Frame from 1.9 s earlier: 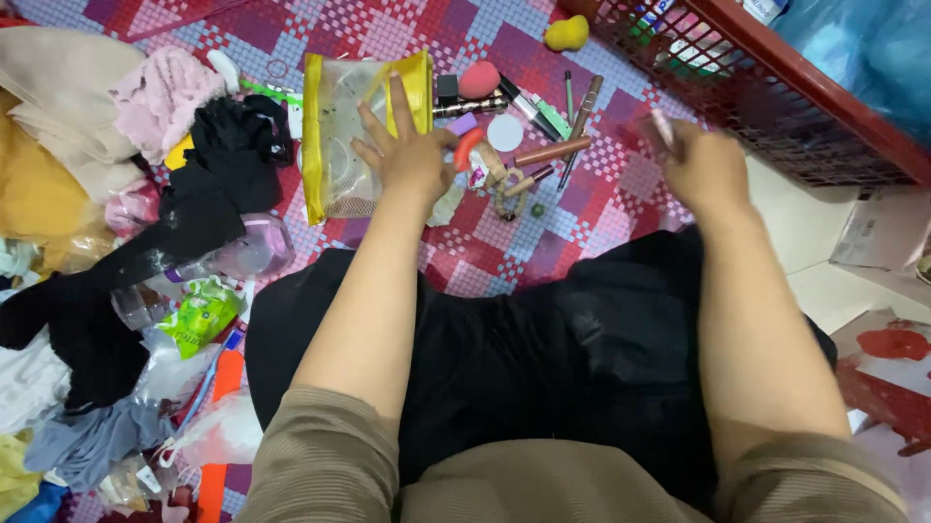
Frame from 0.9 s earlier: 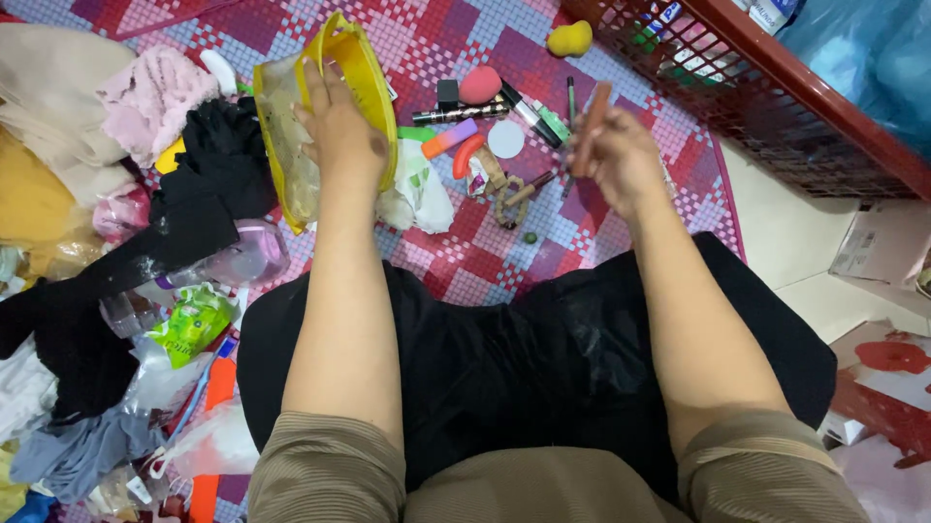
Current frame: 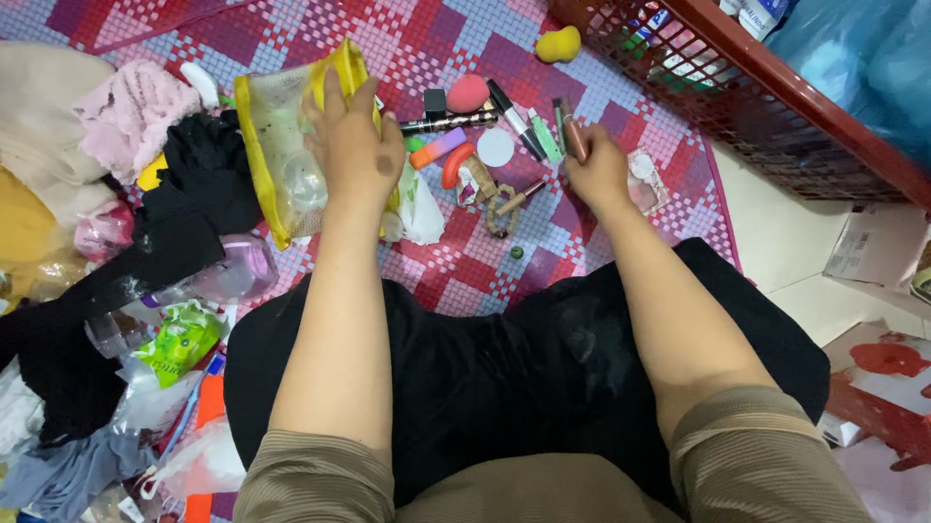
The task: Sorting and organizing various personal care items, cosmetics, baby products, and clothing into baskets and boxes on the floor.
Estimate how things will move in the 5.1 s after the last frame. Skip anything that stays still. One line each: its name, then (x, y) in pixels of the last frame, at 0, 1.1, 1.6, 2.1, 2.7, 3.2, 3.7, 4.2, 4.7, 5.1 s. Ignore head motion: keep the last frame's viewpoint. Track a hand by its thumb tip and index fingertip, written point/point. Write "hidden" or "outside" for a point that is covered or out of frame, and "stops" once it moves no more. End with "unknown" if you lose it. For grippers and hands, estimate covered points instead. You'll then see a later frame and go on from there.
terracotta lip tube: (576, 141) (412, 149) (415, 148) (409, 137) (400, 133) (396, 132) (383, 134) (382, 126) (373, 127) (372, 125)
brown patterned cosmetic pencil: hidden (423, 153) (427, 150) (418, 137) (415, 136) (410, 136) (398, 138) (398, 131) (389, 132) (390, 134)
small green tube with white cap: (544, 137) (544, 137) (519, 142) (578, 114) (654, 111) (584, 187) (564, 157) (534, 148) (590, 121) (496, 184)
thin metallic makeup brush: (565, 206) (565, 206) (565, 206) (565, 206) (565, 206) (538, 170) (512, 135) (529, 126) (544, 118) (537, 121)
dark eyeliner pencil: (559, 123) (559, 123) (559, 123) (559, 123) (559, 123) (559, 123) (559, 123) (560, 137) (561, 148) (558, 149)
left hand: (391, 121)/(372, 79) (430, 135)/(426, 124) (443, 143)/(436, 127) (435, 134)/(428, 118) (427, 128)/(419, 113) (422, 128)/(414, 113) (411, 128)/(404, 111) (413, 122)/(405, 104) (404, 124)/(396, 108) (403, 124)/(395, 108)
right hand: (570, 155)/(582, 136) (545, 156)/(540, 128) (539, 142)/(544, 137) (580, 125)/(589, 114) (644, 134)/(648, 114) (600, 207)/(607, 183) (560, 138)/(557, 140) (527, 152)/(540, 131) (567, 139)/(564, 145) (483, 198)/(496, 178)

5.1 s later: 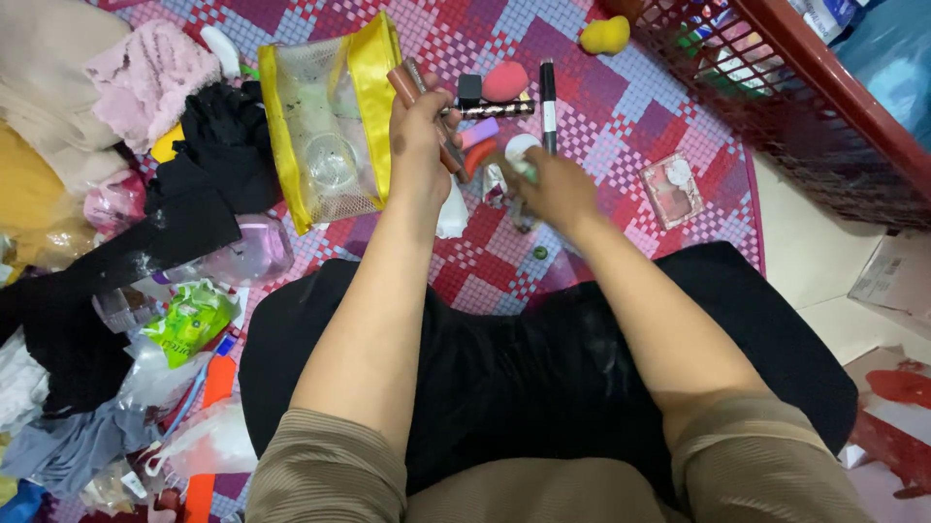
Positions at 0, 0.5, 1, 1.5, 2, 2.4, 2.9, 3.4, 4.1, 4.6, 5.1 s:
terracotta lip tube: (407, 93) (407, 91) (505, 118) (490, 116) (439, 91) (387, 80) (334, 74) (372, 71) (523, 143) (529, 149) (531, 128)
brown patterned cosmetic pencil: (429, 105) (431, 104) (529, 119) (517, 115) (461, 95) (410, 82) (365, 78) (393, 70) (553, 149) (563, 151) (557, 121)
small green tube with white cap: (524, 170) (551, 185) (681, 157) (719, 125) (652, 116) (502, 200) (566, 152) (495, 162) (719, 261) (731, 268) (745, 181)
thin metallic makeup brush: (628, 114) (644, 126) (670, 147) (727, 100) (674, 83) hidden hidden hidden (738, 260) (745, 261) (753, 155)
dark eyeliner pencil: (624, 144) (667, 155) hidden hidden hidden hidden hidden hidden hidden hidden hidden
beige gloss tube with purple cap: (548, 199) (543, 201) (607, 149) (606, 125) (616, 144) hidden hidden hidden (706, 262) (715, 266) hidden
orange and purple tube: (477, 134) (477, 134) (477, 134) (477, 134) (477, 134) (477, 134) (477, 134) (468, 156) (697, 239) (690, 236) (663, 203)
beige foundation bottle: (502, 163) (537, 125) stops
left hand: (438, 95)/(429, 76) (437, 91)/(428, 72) (565, 149)/(571, 81) (554, 141)/(557, 106) (487, 83)/(481, 79) (431, 65)/(426, 58) (371, 52)/(366, 41) (421, 70)/(412, 46) (580, 210)/(593, 154) (589, 212)/(607, 161) (584, 148)/(595, 127)
right hand: (509, 184)/(524, 164) (556, 207)/(542, 180) (614, 179)/(604, 140) (631, 142)/(644, 102) (633, 81)/(622, 110) (490, 209)/(497, 166) (553, 165)/(553, 128) (501, 170)/(490, 141) (637, 220)/(666, 171) (644, 216)/(675, 173) (694, 168)/(669, 143)

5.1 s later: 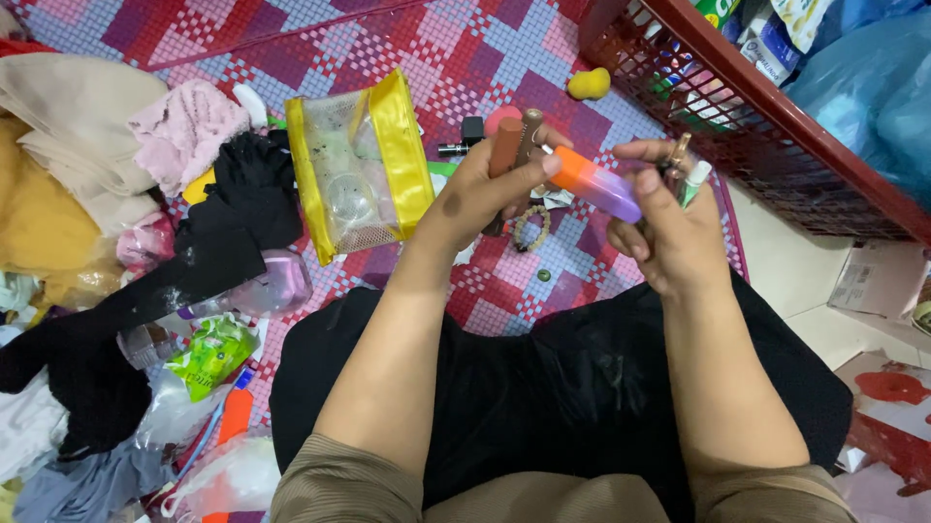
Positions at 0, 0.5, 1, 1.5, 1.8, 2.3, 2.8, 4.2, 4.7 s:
terracotta lip tube: (505, 150) (513, 158) (521, 161) (484, 192) (529, 237) (597, 305) (601, 308) (393, 181) (374, 184)
brown patterned cosmetic pencil: (527, 142) (534, 148) (545, 148) (573, 231) (586, 270) (604, 322) (611, 321) (445, 203) (428, 200)
small green tube with white cap: (692, 182) (700, 182) (682, 188) (728, 201) (898, 303) outside outside (440, 188) (425, 188)
thin metallic makeup brush: (679, 151) (687, 149) (670, 155) (723, 165) (912, 264) hidden hidden hidden hidden
orange and purple tube: (594, 183) (598, 167) (584, 184) (620, 184) (794, 244) outside hidden (872, 291) (872, 291)
left hand: (551, 163)/(561, 146) (557, 192)/(550, 162) (562, 172)/(554, 175) (510, 191)/(517, 209) (513, 212)/(526, 227) (615, 305)/(624, 312) (617, 305)/(628, 309) (426, 162)/(413, 162) (401, 161)/(378, 161)
right hand: (647, 173)/(627, 155) (634, 173)/(633, 140) (617, 182)/(612, 150) (673, 190)/(657, 152) (848, 274)/(845, 231) outside outside (502, 143)/(494, 118) (472, 177)/(469, 146)

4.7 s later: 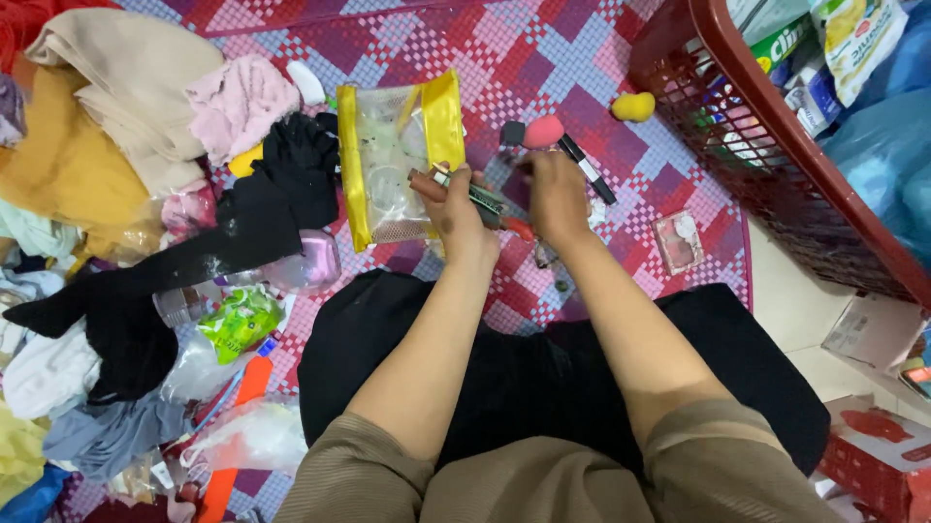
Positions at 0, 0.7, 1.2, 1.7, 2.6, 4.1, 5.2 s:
terracotta lip tube: (429, 187) (438, 191) (438, 190) (440, 193) (421, 182) (804, 354) (847, 338)
brown patterned cosmetic pencil: (482, 212) (488, 215) (490, 215) (491, 215) (474, 208) hidden (860, 332)
small green tube with white cap: (480, 199) (487, 199) (490, 200) (493, 204) (475, 193) (779, 407) (834, 380)
thin metallic makeup brush: hidden hidden hidden hidden hidden (824, 372) (863, 352)
black and gold patterned mascara: (527, 167) (552, 149) (550, 117) (551, 114) (529, 64) outside outside
black tube with white label: (588, 169) (569, 152) (564, 125) (558, 119) (541, 80) outside outside
small black square container: (512, 134) (512, 134) (512, 134) (522, 128) (443, 137) (928, 423) hidden
pink makeup sponge: (543, 132) (543, 132) (548, 145) (522, 135) (485, 120) stops
left hand: (462, 169)/(436, 164) (470, 170)/(445, 169) (473, 168)/(450, 171) (474, 171)/(450, 172) (447, 147)/(441, 166) (845, 405)/(837, 355) (878, 374)/(866, 348)
right hand: (524, 193)/(528, 162) (564, 166)/(573, 141) (552, 145)/(568, 114) (529, 133)/(536, 117) (515, 106)/(531, 82) (874, 423)/(885, 397) outside

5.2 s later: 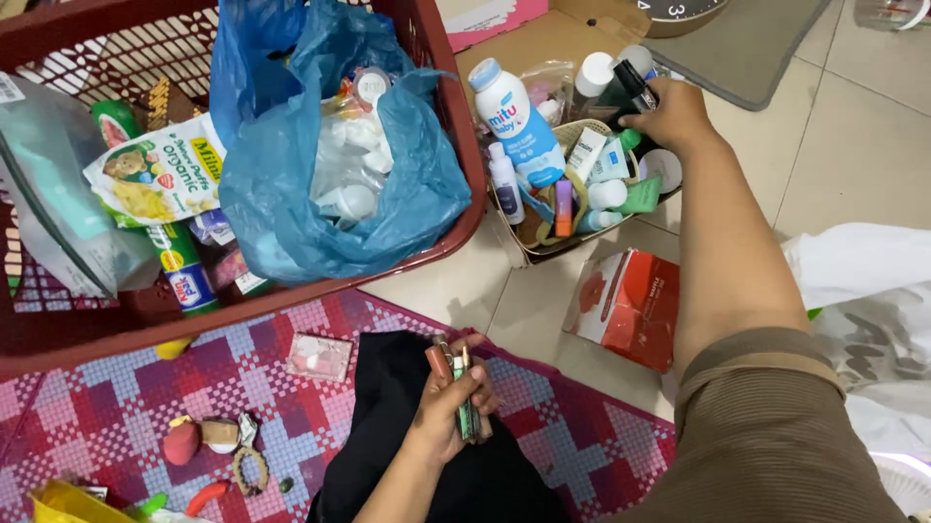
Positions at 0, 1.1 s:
black tube with white label: (640, 93) (605, 95)
right hand: (624, 127)/(641, 101) (601, 125)/(613, 91)

